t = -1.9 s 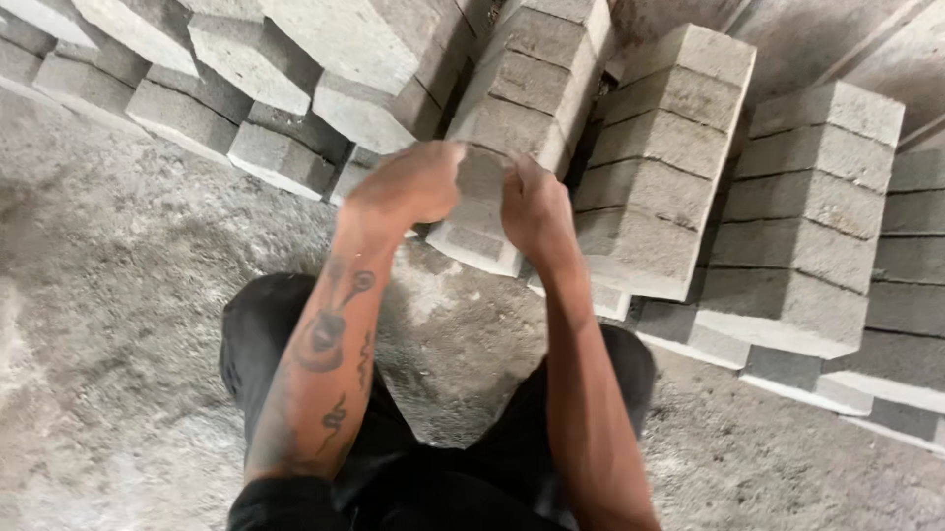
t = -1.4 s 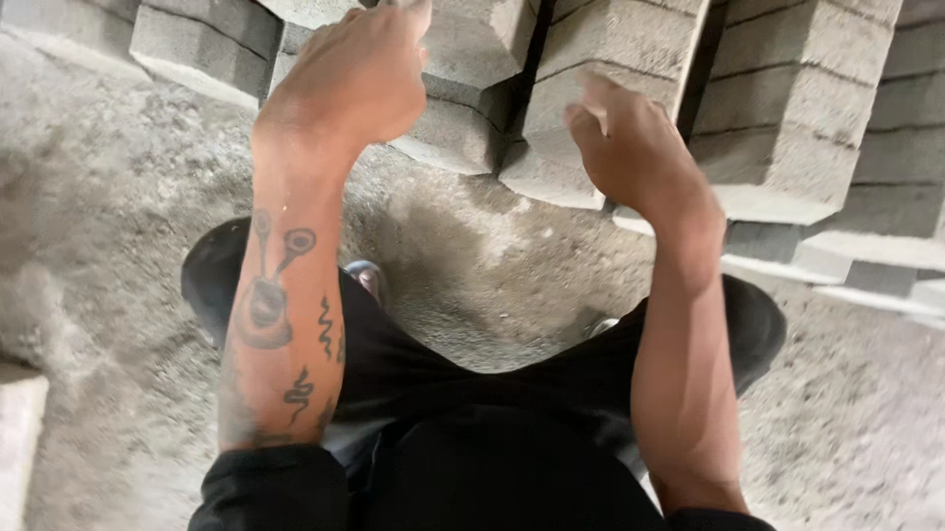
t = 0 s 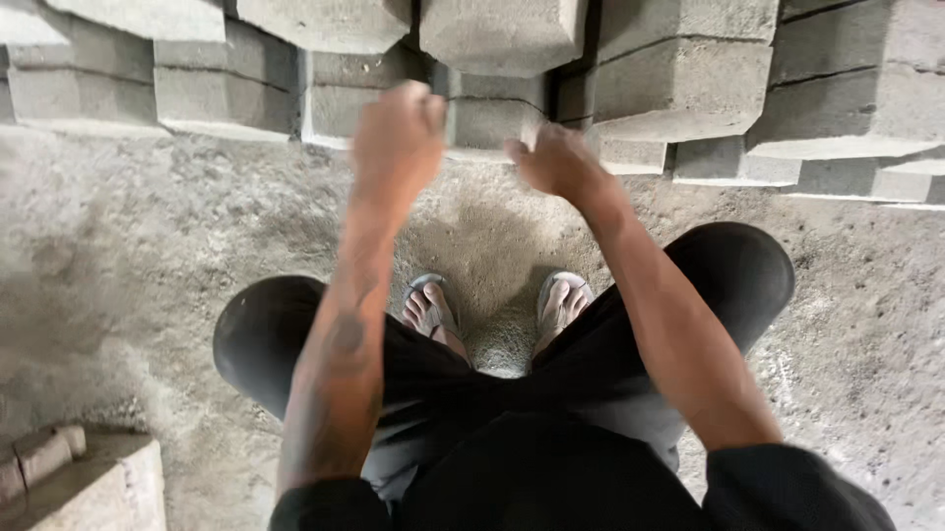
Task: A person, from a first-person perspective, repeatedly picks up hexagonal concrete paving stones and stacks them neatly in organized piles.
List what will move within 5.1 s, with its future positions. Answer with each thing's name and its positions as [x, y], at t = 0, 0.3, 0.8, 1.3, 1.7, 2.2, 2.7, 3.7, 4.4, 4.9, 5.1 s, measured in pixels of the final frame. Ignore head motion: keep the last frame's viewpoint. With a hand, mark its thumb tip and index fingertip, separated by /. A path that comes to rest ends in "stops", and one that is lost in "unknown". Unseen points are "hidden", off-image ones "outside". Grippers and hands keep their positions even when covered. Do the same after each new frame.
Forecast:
left hand: [431, 102]/[437, 126] [477, 121]/[436, 111] [476, 97]/[445, 110] [477, 97]/[435, 95] [478, 97]/[456, 86] [479, 97]/[434, 89] [483, 110]/[443, 111] [483, 106]/[450, 106] outside outside outside
right hand: [517, 143]/[539, 153] [501, 129]/[550, 124] [498, 109]/[544, 120] [501, 106]/[554, 109] [505, 110]/[561, 103] [504, 109]/[558, 103] [500, 108]/[553, 113] [493, 112]/[527, 132] outside outside outside

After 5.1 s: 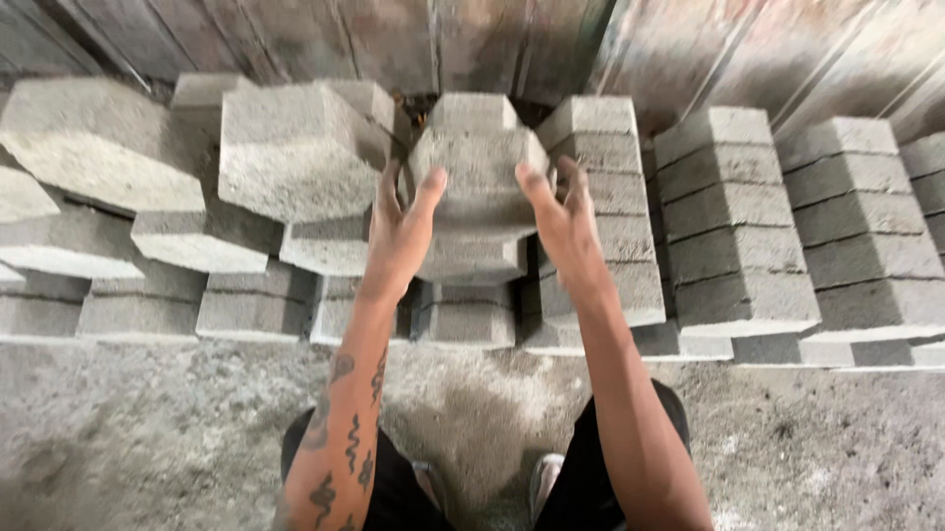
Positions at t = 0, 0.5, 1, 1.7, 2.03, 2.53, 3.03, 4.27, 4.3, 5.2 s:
gray hexagonal concrete paving stone: [478, 177] [480, 208] [477, 291] [476, 292] [469, 285] stops
left hand: [447, 165]/[396, 163] [456, 196]/[395, 176] [445, 291]/[368, 231] [449, 280]/[384, 239] [454, 269]/[400, 253] [449, 266]/[405, 251] [452, 268]/[411, 251] [451, 266]/[408, 252] [448, 264]/[408, 251] [444, 270]/[427, 258]
right hand: [521, 157]/[562, 161] [513, 214]/[562, 180] [517, 300]/[570, 235] [518, 285]/[547, 243] [501, 277]/[536, 255] [487, 277]/[530, 259] [482, 276]/[541, 257] [526, 280]/[487, 263] [525, 284]/[486, 266] [483, 282]/[532, 260]

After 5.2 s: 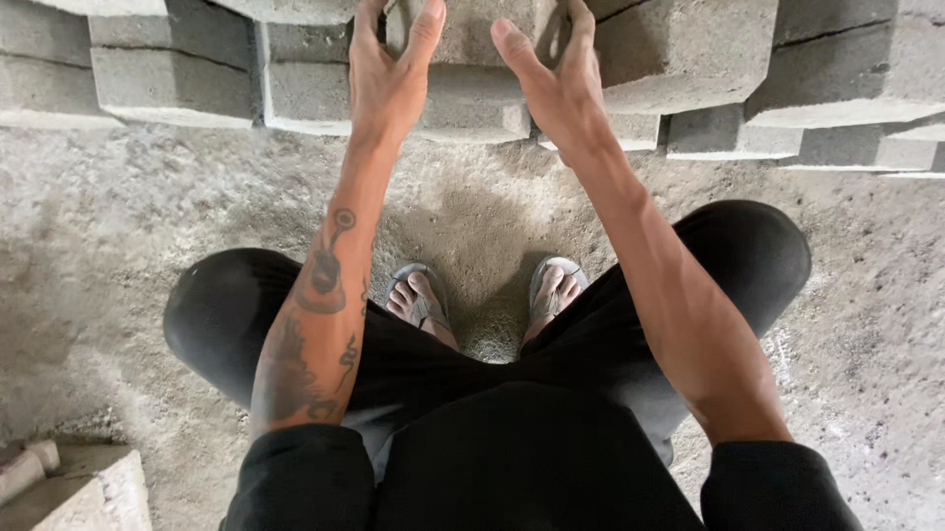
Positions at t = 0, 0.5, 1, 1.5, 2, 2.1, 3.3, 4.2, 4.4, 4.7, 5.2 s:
left hand: [438, 5]/outside outside [328, 38]/[384, 23] [345, 16]/[385, 15] outside outside/[409, 7] outside/[380, 0] outside/[403, 3] outside outside outside
right hand: [501, 30]/[575, 0] [499, 29]/[579, 7] [496, 28]/[512, 10] [496, 20]/[573, 4] [513, 32]/[533, 31] [514, 30]/[544, 18] [502, 3]/[563, 11] [540, 18]/[541, 30] outside/[595, 19] outside [579, 8]/[560, 44]

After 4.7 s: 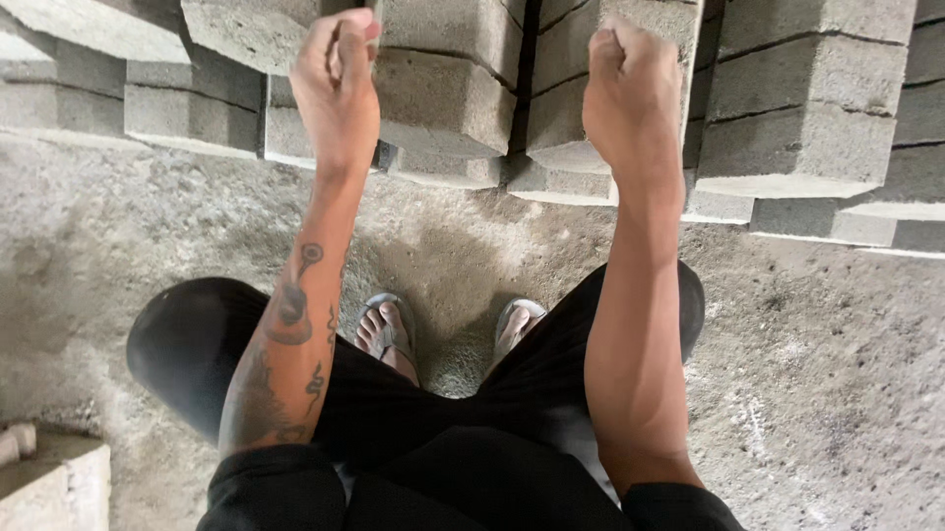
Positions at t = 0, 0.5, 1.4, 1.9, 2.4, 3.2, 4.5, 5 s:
left hand: [353, 27]/[372, 16] outside/[421, 12] [269, 146]/[342, 115] [184, 138]/[220, 99] [84, 84]/[130, 48] outside outside outside
right hand: [607, 42]/[594, 82] [507, 82]/[494, 109] [401, 59]/[429, 37] [253, 64]/[300, 31] [149, 67]/[176, 86] outside outside [32, 21]/outside

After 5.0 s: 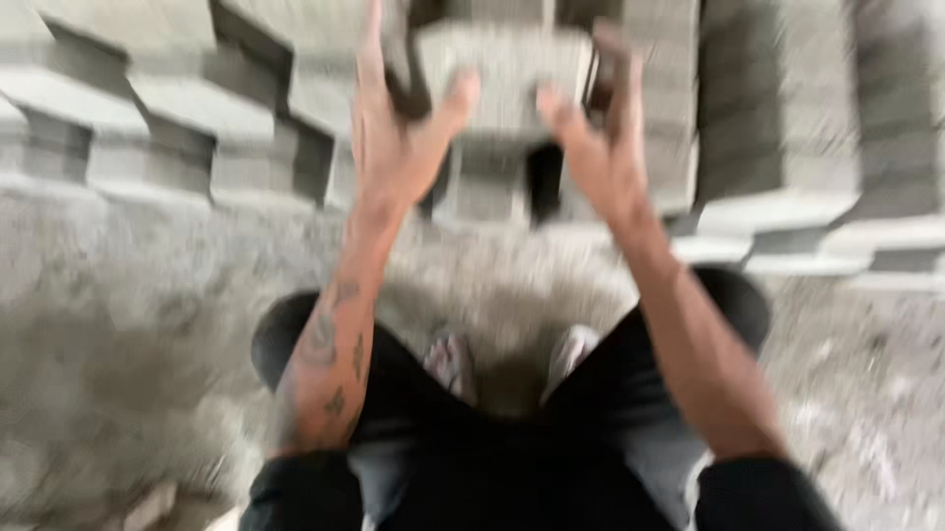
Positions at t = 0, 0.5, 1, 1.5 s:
gray hexagonal concrete paving stone: [505, 80] [486, 138] [488, 147] [493, 145]
left hand: [463, 103]/[376, 17] [465, 113]/[407, 88] [469, 117]/[411, 99] [477, 120]/[420, 99]
right hand: [543, 105]/[581, 50] [507, 122]/[543, 109] [505, 126]/[558, 123] [514, 125]/[562, 119]

